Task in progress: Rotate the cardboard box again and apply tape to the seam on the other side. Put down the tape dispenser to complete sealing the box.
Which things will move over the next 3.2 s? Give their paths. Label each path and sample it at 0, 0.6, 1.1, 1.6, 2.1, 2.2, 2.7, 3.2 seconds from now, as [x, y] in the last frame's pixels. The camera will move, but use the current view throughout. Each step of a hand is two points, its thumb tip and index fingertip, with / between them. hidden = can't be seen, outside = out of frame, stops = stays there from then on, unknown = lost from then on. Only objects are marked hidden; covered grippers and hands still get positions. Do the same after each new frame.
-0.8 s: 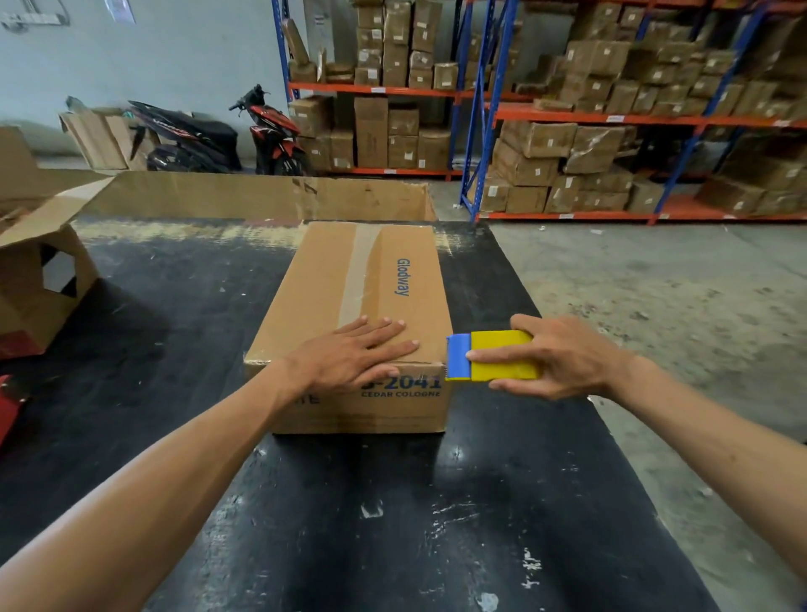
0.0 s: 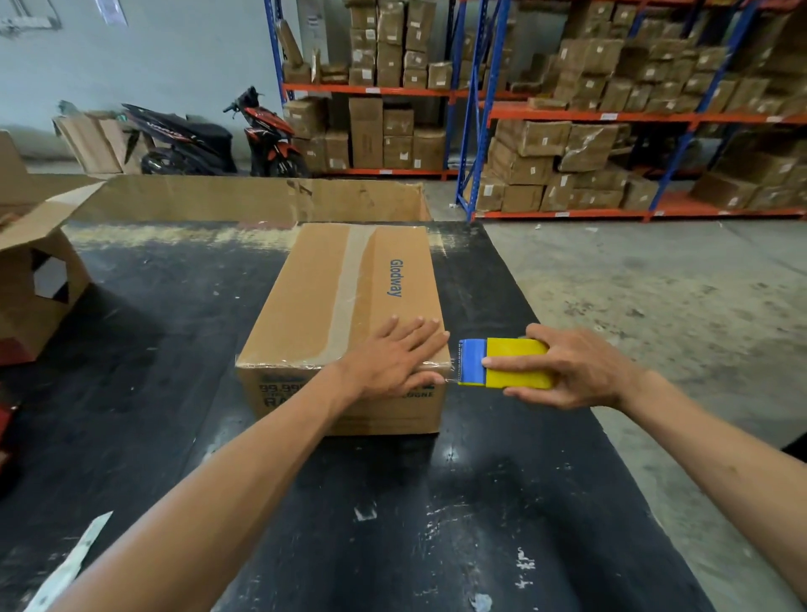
sealed brown Glodway cardboard box: [349, 323] [349, 323] [330, 326] [368, 332] [367, 338] stops
yellow and blue tape dispenser: [504, 363] [495, 355] [501, 354] [470, 369] [420, 453] [404, 466] [381, 474] [384, 475]
left hand: [438, 376]/[444, 330] [441, 363]/[427, 334] [429, 353]/[408, 321] [398, 368]/[381, 311] [350, 384]/[362, 320] [366, 381]/[366, 322] stops
right hand: [512, 392]/[489, 361] [493, 383]/[482, 365] [496, 384]/[482, 360] [466, 386]/[450, 351] [428, 449]/[403, 411] [418, 454]/[387, 428] [387, 460]/[380, 450] [427, 465]/[427, 421]

